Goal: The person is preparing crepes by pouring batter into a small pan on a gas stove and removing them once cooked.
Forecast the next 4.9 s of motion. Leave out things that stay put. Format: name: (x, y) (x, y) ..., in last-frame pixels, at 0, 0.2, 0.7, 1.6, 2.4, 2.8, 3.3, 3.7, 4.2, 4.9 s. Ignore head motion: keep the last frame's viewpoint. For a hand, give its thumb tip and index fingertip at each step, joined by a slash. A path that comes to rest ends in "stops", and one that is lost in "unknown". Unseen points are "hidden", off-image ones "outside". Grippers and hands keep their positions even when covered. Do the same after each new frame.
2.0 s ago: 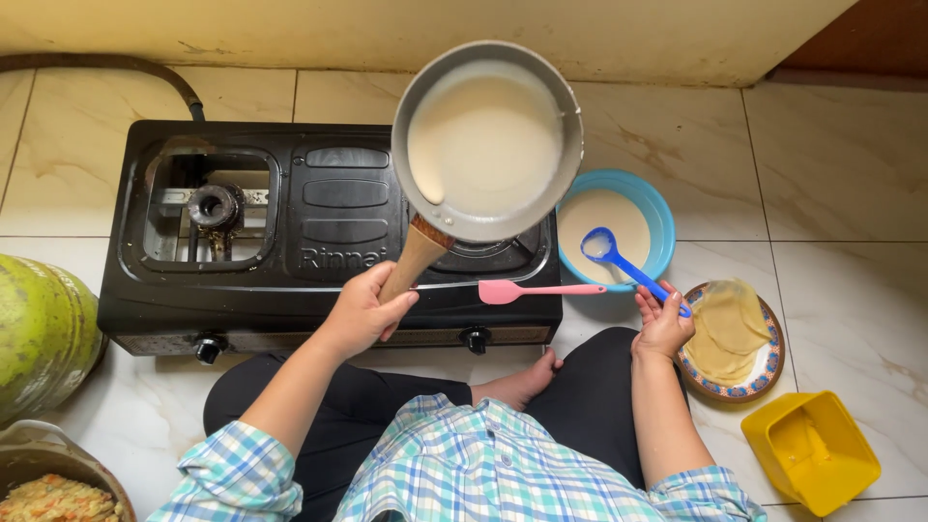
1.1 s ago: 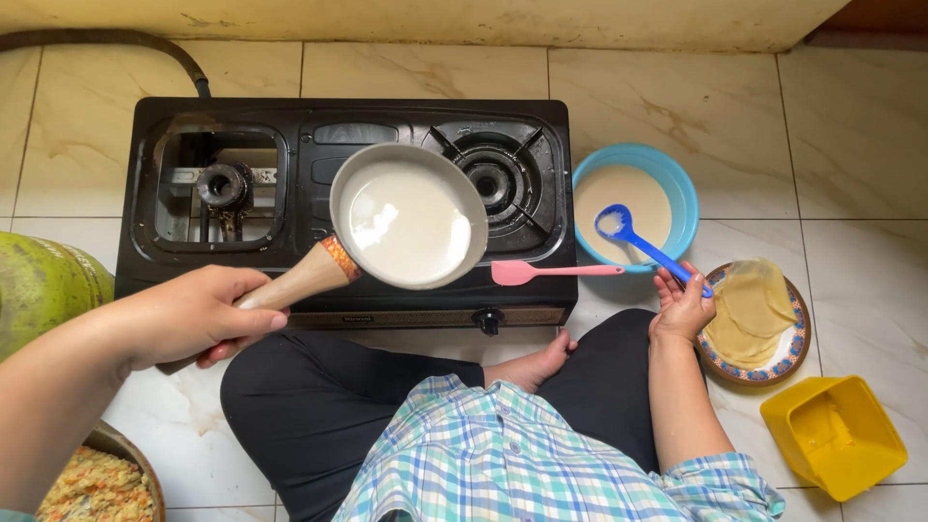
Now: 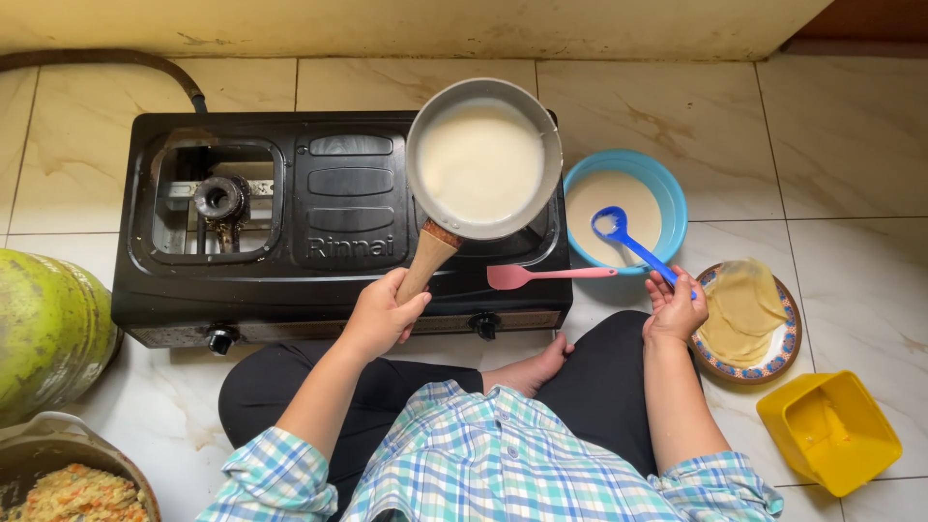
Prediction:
small grey frying pan with wooden handle: (483, 160) (481, 172) (484, 179) (484, 177) (499, 160) stops
blue plastic ladle: (635, 246) (637, 246) (640, 247) (641, 247) (636, 241) (637, 239) (640, 231) (644, 206) stops
thin cooked crepe: (744, 304) (744, 304) (744, 304) (744, 304) (744, 304) (744, 304) (744, 304) (744, 304) (744, 304) (754, 333)
left hand: (424, 299)/(424, 291) (425, 295)/(425, 288) (425, 288)/(426, 284) (413, 284)/(409, 274) (404, 273)/(382, 241) (395, 257)/(369, 222) (431, 230)/(407, 186) (635, 236)/(649, 192) (735, 281)/(751, 265) (755, 296)/(773, 295)
right hand: (689, 276)/(682, 268) (680, 279)/(680, 273) (675, 281)/(678, 273) (675, 281)/(679, 272) (674, 281)/(677, 275) (672, 281)/(676, 277) (675, 283)/(678, 280) (719, 298)/(725, 293) (778, 351)/(802, 336) (774, 341)/(788, 327)

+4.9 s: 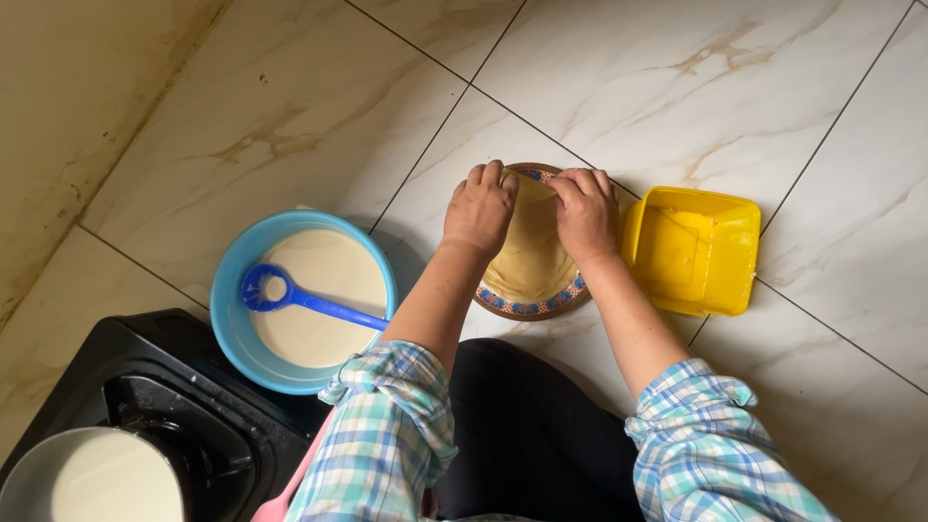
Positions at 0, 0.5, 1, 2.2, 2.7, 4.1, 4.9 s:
pink silicone spatula: (304, 467) (304, 467) (304, 467) (304, 467) (304, 467) (378, 337) (356, 374)
thin cooked crepe: (532, 226) (533, 234) (534, 221) (491, 265) stops
left hand: (496, 203)/(506, 183) (506, 219)/(510, 173) (515, 203)/(511, 180) (462, 282)/(433, 219) (412, 322)/(380, 278) outside outside
right hand: (555, 202)/(548, 186) (546, 200)/(542, 195) (559, 196)/(552, 190) (546, 230)/(530, 179) (480, 284)/(483, 237) (424, 267)/(406, 263) (410, 309)/(392, 305)

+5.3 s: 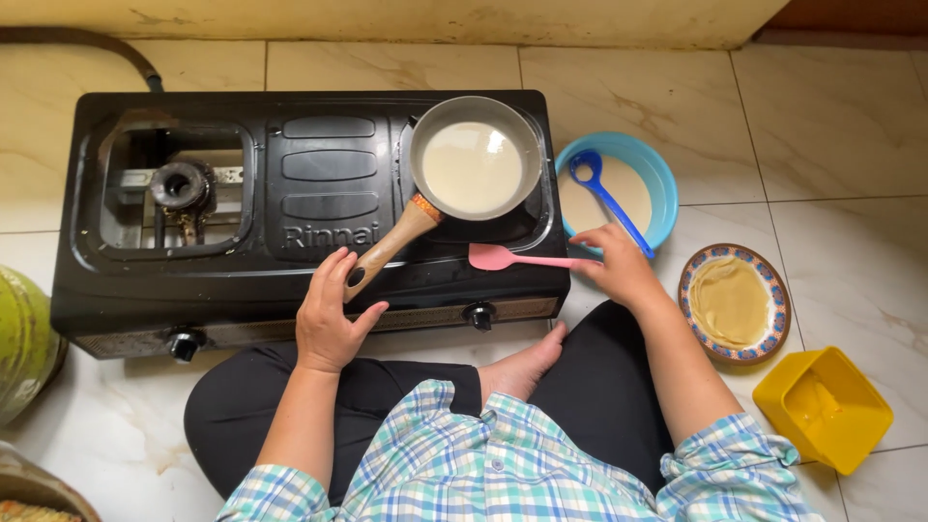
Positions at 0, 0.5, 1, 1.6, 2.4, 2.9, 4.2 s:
blue plastic ladle: (609, 202) (611, 187) (599, 171) (626, 225) (639, 204) (596, 206) (616, 175)
left hand: (393, 301)/(354, 255) (286, 295)/(247, 254) (273, 282)/(248, 257) (265, 279)/(248, 255) (274, 278)/(254, 256) (328, 266)/(295, 232) (343, 259)/(317, 227)
right hand: (573, 267)/(576, 244) (641, 235)/(652, 233) (589, 203)/(590, 193) (633, 237)/(629, 237) (628, 232)/(635, 224) (605, 229)/(600, 223) (615, 202)/(619, 193)

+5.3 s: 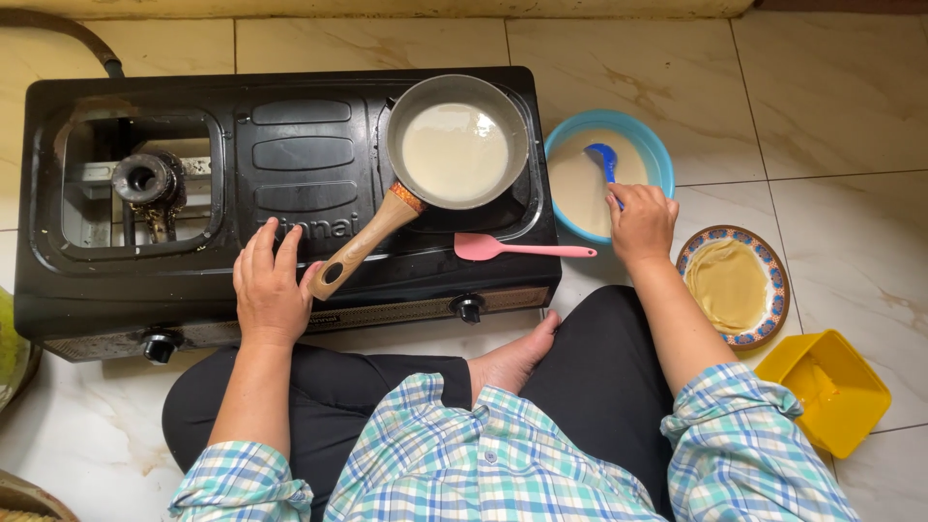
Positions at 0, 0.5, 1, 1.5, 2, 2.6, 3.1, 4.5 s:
blue plastic ladle: (610, 174) (597, 225) (597, 198) (628, 190) (596, 230) (599, 168) (618, 225) (605, 228)
right hand: (608, 196)/(610, 189) (608, 252)/(606, 243) (601, 220)/(601, 212) (613, 218)/(620, 208) (605, 239)/(602, 235) (600, 189)/(603, 181) (609, 240)/(615, 236) (599, 244)/(603, 240)

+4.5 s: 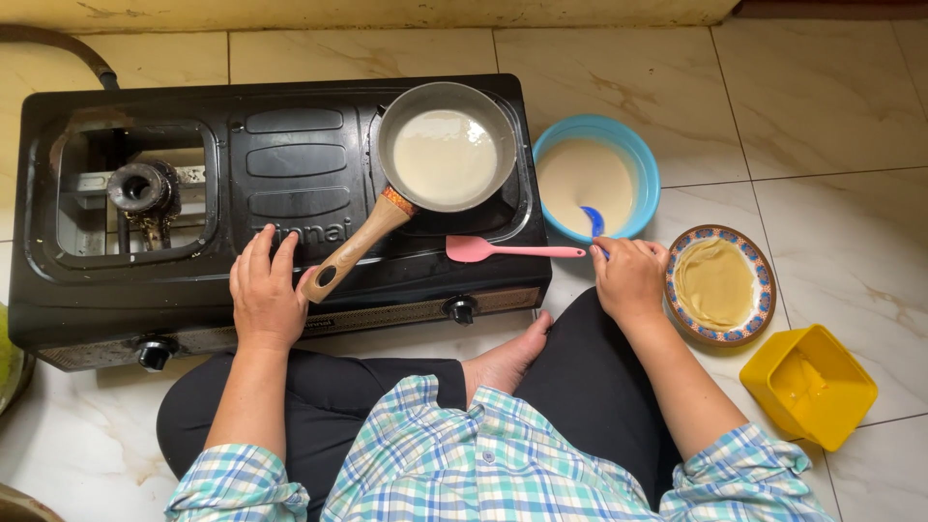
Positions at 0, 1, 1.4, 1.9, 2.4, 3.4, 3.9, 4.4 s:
blue plastic ladle: (597, 231) (611, 182) (609, 227) (567, 208) (598, 180) (571, 187) (617, 186) (603, 228)
right hand: (591, 246)/(596, 243) (598, 208)/(604, 200) (599, 249)/(606, 243) (576, 223)/(575, 219) (579, 209)/(588, 203) (586, 195)/(582, 192) (603, 209)/(611, 202) (613, 224)/(613, 227)

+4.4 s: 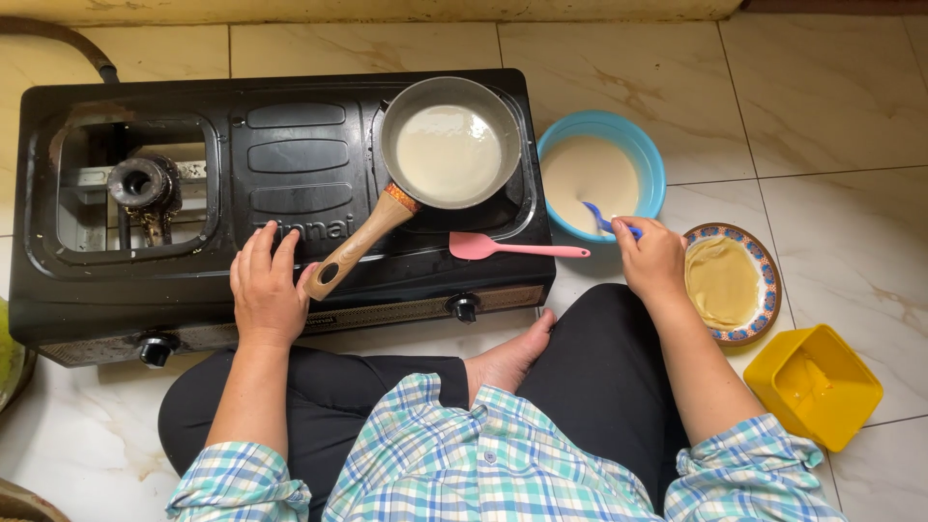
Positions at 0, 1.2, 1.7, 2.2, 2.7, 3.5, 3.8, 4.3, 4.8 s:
blue plastic ladle: (608, 225) (609, 225) (586, 197) (599, 176) (588, 227) (615, 181) (623, 220) (590, 219) (633, 175)
right hand: (617, 220)/(617, 224) (589, 238)/(600, 232) (579, 216)/(582, 206) (586, 203)/(592, 189) (593, 235)/(589, 230) (596, 212)/(598, 202) (609, 227)/(609, 225) (638, 223)/(613, 214) (649, 220)/(645, 202)

